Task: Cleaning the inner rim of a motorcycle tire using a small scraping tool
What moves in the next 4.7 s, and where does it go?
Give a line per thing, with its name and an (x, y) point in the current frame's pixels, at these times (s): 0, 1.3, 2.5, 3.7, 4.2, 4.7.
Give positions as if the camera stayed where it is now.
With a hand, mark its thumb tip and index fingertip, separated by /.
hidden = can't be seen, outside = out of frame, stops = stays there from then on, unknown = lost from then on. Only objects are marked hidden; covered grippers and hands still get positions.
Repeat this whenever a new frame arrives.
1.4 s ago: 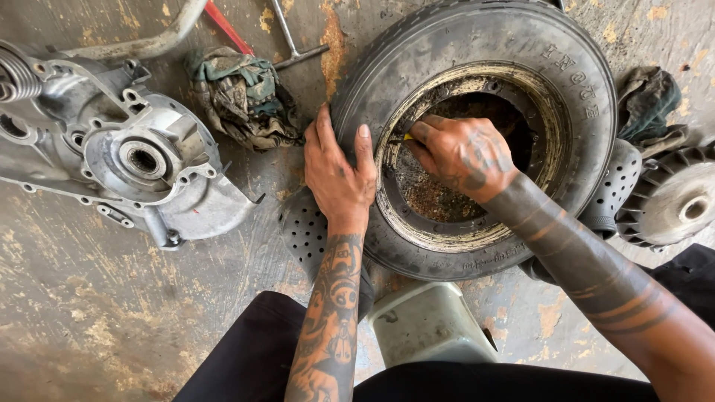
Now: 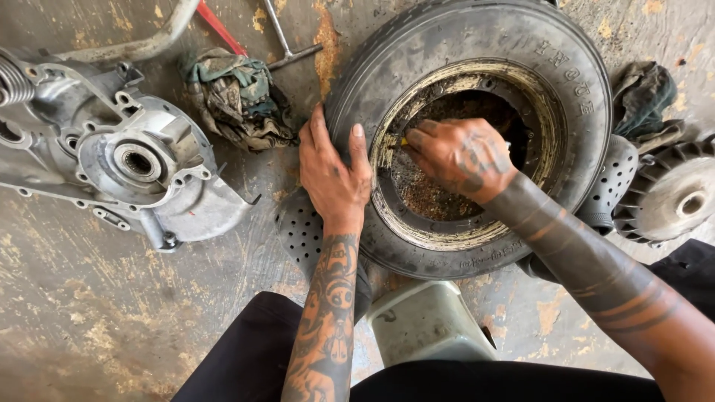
small yellow scraping tool: (407, 142) (411, 135) (399, 154) (402, 159) (408, 149) (445, 157)
right hand: (415, 149)/(415, 143) (418, 143)/(418, 137) (406, 154)/(402, 149) (403, 164)/(405, 158) (409, 157)/(409, 147) (405, 165)/(407, 160)

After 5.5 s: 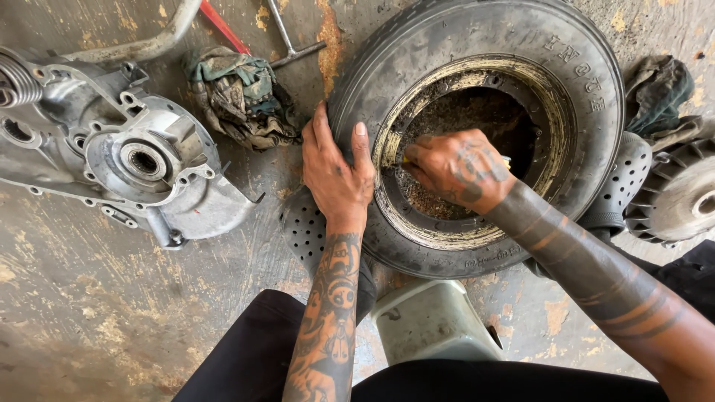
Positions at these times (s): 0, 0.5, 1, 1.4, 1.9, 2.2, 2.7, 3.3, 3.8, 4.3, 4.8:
black tire with cream metal rim: (476, 138) (478, 140) (481, 140) (486, 136) (479, 154) (473, 155) (470, 156) (454, 131) (528, 99) outside (649, 2)
small yellow scraping tool: (452, 163) (463, 139) (475, 129) (510, 134) (486, 134) (568, 106) (620, 146) outside stops
left hand: (361, 126)/(324, 103) (362, 125)/(326, 102) (359, 123)/(325, 100) (359, 122)/(326, 98) (356, 127)/(325, 103) (352, 126)/(323, 105) (355, 119)/(325, 98) (341, 77)/(301, 82) (416, 83)/(304, 33) unknown
right hand: (412, 164)/(414, 160) (416, 141)/(413, 135) (416, 137)/(417, 126) (443, 124)/(442, 129) (431, 136)/(427, 115) (489, 115)/(498, 92) (504, 118)/(517, 84) (583, 55)/(592, 37) outside unknown

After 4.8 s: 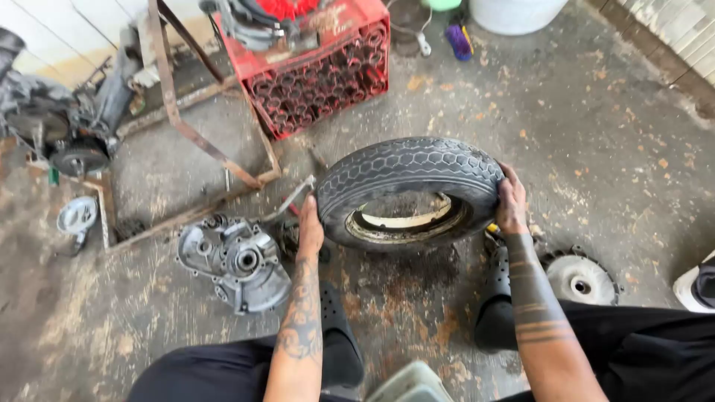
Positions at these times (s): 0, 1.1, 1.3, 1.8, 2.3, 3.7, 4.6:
black tire with cream metal rim: (409, 195) (409, 199) (404, 191) (413, 192) (406, 208) (415, 250) (421, 263)
left hand: (315, 195)/(319, 188) (309, 186)/(316, 173) (314, 189)/(310, 180) (309, 187)/(310, 181) (286, 173)/(308, 152) (328, 202)/(325, 228) (369, 223)/(355, 232)
right hand: (502, 182)/(492, 162) (503, 178)/(497, 153) (489, 175)/(487, 150) (507, 188)/(501, 171) (561, 159)/(528, 136) (495, 205)/(498, 198) (512, 254)/(516, 237)

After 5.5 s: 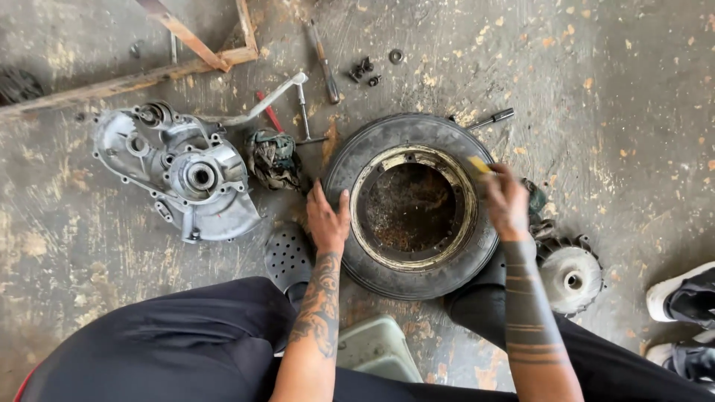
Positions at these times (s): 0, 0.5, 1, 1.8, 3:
black tire with cream metal rim: (411, 207) (406, 195) (407, 192) (408, 191) (416, 183)
small yellow scraping tool: (481, 166) (401, 151) (393, 155) (399, 167) (433, 171)
left hand: (347, 193)/(319, 180) (350, 190)/(319, 179) (351, 188)/(322, 178) (352, 186)/(324, 177) (350, 172)/(323, 164)
right hand: (485, 172)/(484, 165) (408, 155)/(406, 145) (406, 155)/(393, 153) (404, 174)/(403, 164) (439, 183)/(438, 168)

